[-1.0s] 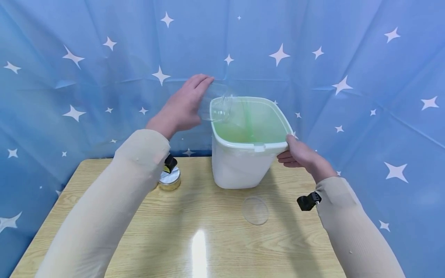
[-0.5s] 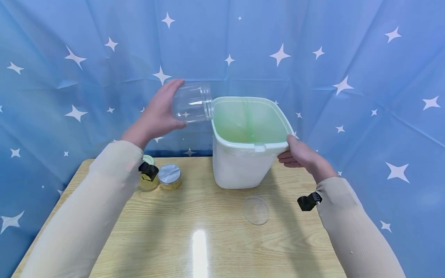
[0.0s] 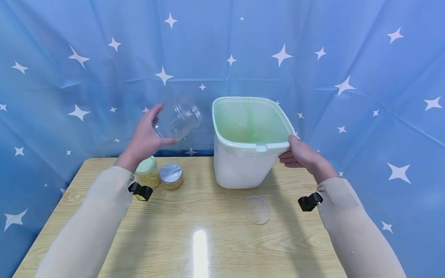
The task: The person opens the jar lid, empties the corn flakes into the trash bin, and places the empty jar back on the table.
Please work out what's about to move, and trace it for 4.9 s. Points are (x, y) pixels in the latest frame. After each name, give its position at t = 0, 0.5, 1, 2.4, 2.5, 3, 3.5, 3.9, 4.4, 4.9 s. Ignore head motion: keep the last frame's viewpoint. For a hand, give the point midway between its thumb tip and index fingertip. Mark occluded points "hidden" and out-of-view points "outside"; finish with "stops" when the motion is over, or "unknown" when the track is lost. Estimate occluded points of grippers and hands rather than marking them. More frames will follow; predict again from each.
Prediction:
large clear plastic jar: (177, 120) (171, 139) (180, 164) (198, 191) (198, 191) (197, 188) (198, 183) (197, 181) stops
left hand: (177, 121) (170, 141) (180, 167) (197, 195) (197, 194) (199, 192) (199, 188) (199, 186) (197, 185) (191, 193)

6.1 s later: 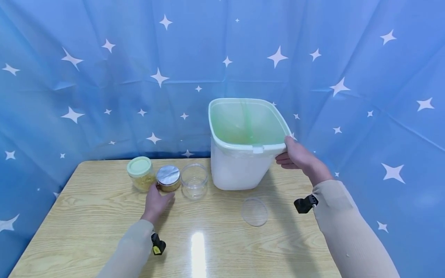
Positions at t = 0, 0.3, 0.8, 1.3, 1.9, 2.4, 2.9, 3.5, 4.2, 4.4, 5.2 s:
small clear jar of corn flakes: (169, 182) (170, 182) (174, 181) (175, 182) (173, 185) (169, 191) (171, 197) (178, 205) (195, 205) (198, 206) (203, 208)
silver metal jar lid: (168, 175) (170, 174) (173, 174) (174, 176) (173, 179) (170, 185) (174, 191) (183, 201) (203, 202) (206, 202) (212, 202)
left hand: (169, 188) (173, 187) (175, 184) (180, 182) (178, 185) (174, 190) (177, 195) (187, 205) (204, 205) (207, 205) (213, 208)
right hand: (287, 145) (287, 143) (287, 144) (287, 145) (287, 144) (286, 144) (287, 142) (288, 171) (234, 204) (223, 200) (214, 203)

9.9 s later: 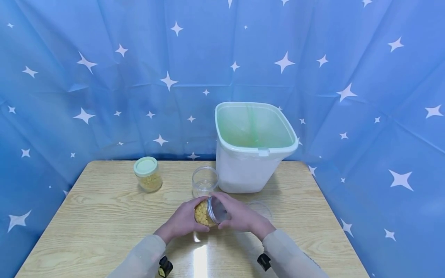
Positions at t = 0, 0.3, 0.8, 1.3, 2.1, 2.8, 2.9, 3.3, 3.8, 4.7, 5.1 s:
right hand: (220, 209) (222, 199) (221, 204) (219, 208) (220, 204) (218, 205) (220, 198) (224, 199) (218, 205) (222, 196) (217, 205)

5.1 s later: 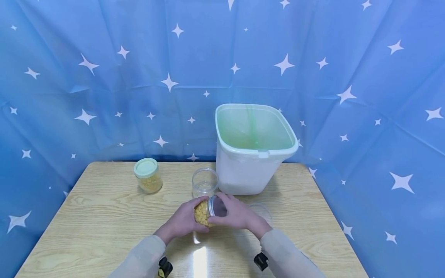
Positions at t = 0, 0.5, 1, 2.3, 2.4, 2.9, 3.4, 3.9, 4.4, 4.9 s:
silver metal jar lid: (217, 208) (216, 209) (218, 209) (235, 206) (238, 207) (239, 212) (231, 214) (227, 215) stops
left hand: (215, 213) (214, 213) (213, 213) (209, 213) (209, 213) (209, 214) (208, 214) (206, 214) stops
right hand: (217, 207) (216, 210) (217, 209) (237, 207) (239, 208) (241, 211) (237, 214) (236, 217) (236, 222) (238, 211)

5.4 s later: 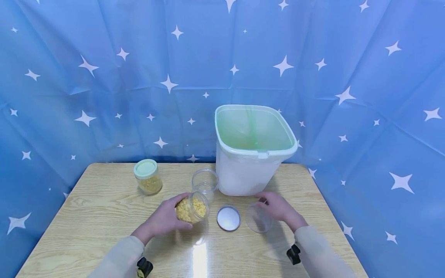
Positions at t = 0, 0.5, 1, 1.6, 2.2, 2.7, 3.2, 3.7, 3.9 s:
small clear jar of corn flakes: (192, 208) (187, 192) (186, 174) (188, 153) (193, 135) (202, 125) (211, 119) (215, 116) (217, 116)
left hand: (198, 210) (193, 193) (192, 175) (193, 154) (198, 136) (207, 125) (215, 121) (217, 116) (217, 115)
right hand: (262, 200) (291, 177) (303, 153) (293, 149) (290, 152) stops

